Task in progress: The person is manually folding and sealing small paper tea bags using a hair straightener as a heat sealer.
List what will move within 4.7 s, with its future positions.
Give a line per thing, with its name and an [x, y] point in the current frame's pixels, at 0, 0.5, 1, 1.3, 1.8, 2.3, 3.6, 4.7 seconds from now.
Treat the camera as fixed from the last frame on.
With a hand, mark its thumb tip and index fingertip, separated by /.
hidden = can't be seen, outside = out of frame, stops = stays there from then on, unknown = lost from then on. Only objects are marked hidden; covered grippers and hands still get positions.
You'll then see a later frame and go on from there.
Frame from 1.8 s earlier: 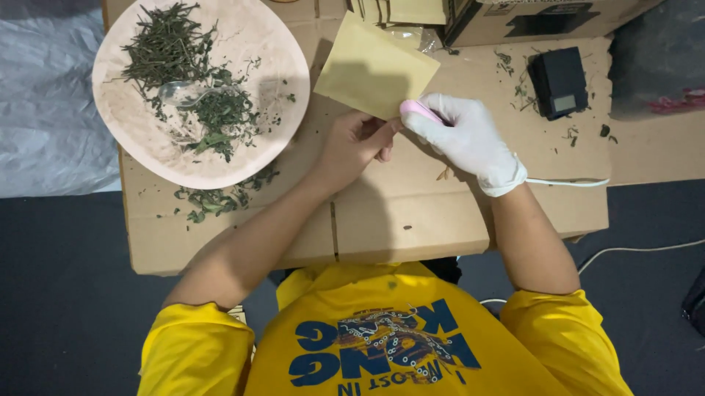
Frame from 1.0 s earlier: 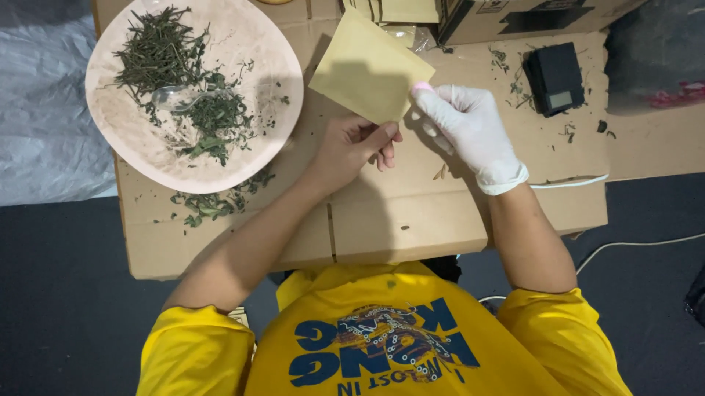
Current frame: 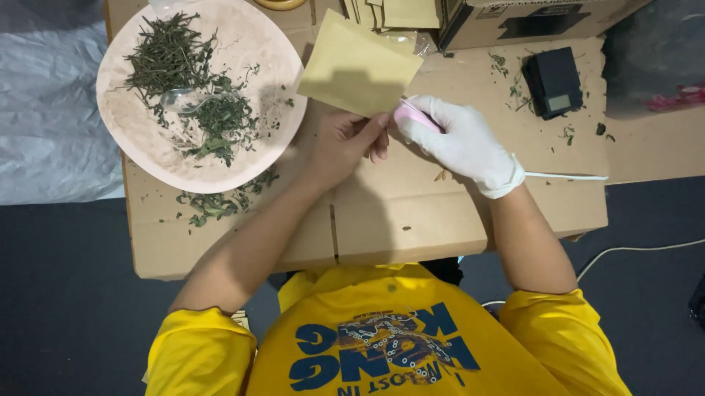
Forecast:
tan paper tea bag: [359, 65] [370, 72] [375, 69] [383, 82] [364, 67] [374, 73] [371, 67] [371, 74]
pink mini hair straightener: [427, 121] [423, 122] [438, 97] [527, 71] [429, 118] [429, 107] [429, 102] [423, 118]
left hand: [384, 119]/[392, 136] [390, 124]/[397, 143] [395, 126]/[401, 145] [398, 138]/[396, 159] [388, 118]/[399, 134] [395, 128]/[399, 147] [393, 121]/[399, 143] [397, 127]/[391, 155]
right hand: [394, 129]/[394, 123] [394, 120]/[400, 136] [421, 85]/[424, 115] [519, 23]/[499, 69] [405, 121]/[410, 99] [411, 100]/[413, 119] [416, 91]/[415, 110] [395, 117]/[409, 136]

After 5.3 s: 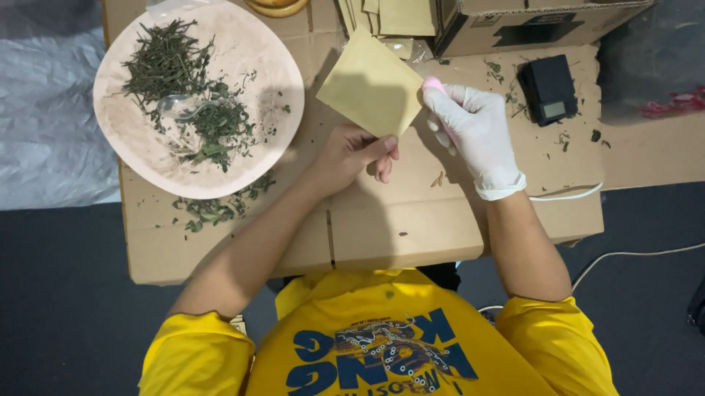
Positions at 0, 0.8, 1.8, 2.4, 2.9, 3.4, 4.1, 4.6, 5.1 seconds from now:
tan paper tea bag: [371, 86] [363, 80] [365, 83] [374, 118] [372, 118] [370, 120] [376, 124] [373, 122] [388, 152]
pink mini hair straightener: [442, 98] [414, 118] [434, 112] [428, 129] [427, 129] [425, 130] [429, 127] [464, 94] [430, 124]
left hand: [394, 140]/[395, 162] [390, 132]/[394, 154] [388, 135]/[388, 119] [377, 115]/[377, 116] [375, 113]/[374, 116] [383, 128]/[377, 124] [376, 136]/[375, 132] [352, 107]/[355, 97] [386, 125]/[389, 121]
right hand: [421, 89]/[422, 111] [392, 116]/[391, 128] [401, 119]/[419, 93] [384, 130]/[405, 113] [383, 132]/[406, 113] [381, 134]/[406, 120] [393, 129]/[410, 119] [444, 86]/[443, 62] [398, 120]/[409, 113]

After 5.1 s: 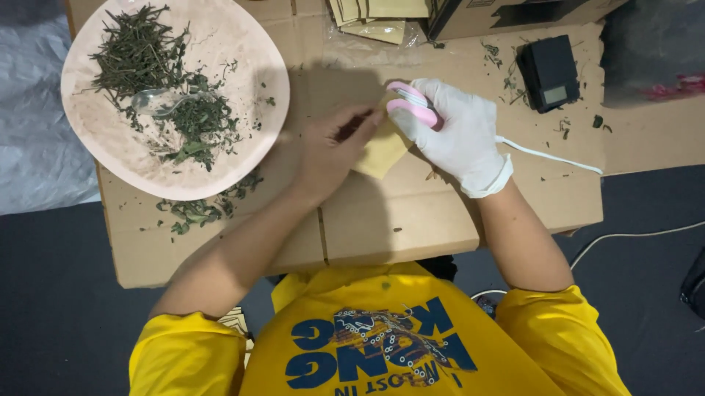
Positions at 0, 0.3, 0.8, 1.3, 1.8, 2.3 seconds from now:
tan paper tea bag: [381, 143] [380, 150] [375, 144] [359, 126] [366, 127] [352, 87]
left hand: [377, 114]/[381, 110] [380, 120]/[388, 121] [367, 108]/[390, 113] [341, 99]/[359, 117] [352, 102]/[366, 112] [318, 68]/[332, 83]
right hand: [391, 108]/[403, 101] [389, 113]/[403, 113] [389, 111]/[402, 106] [408, 105]/[420, 100] [398, 108]/[406, 108] [372, 123]/[410, 70]

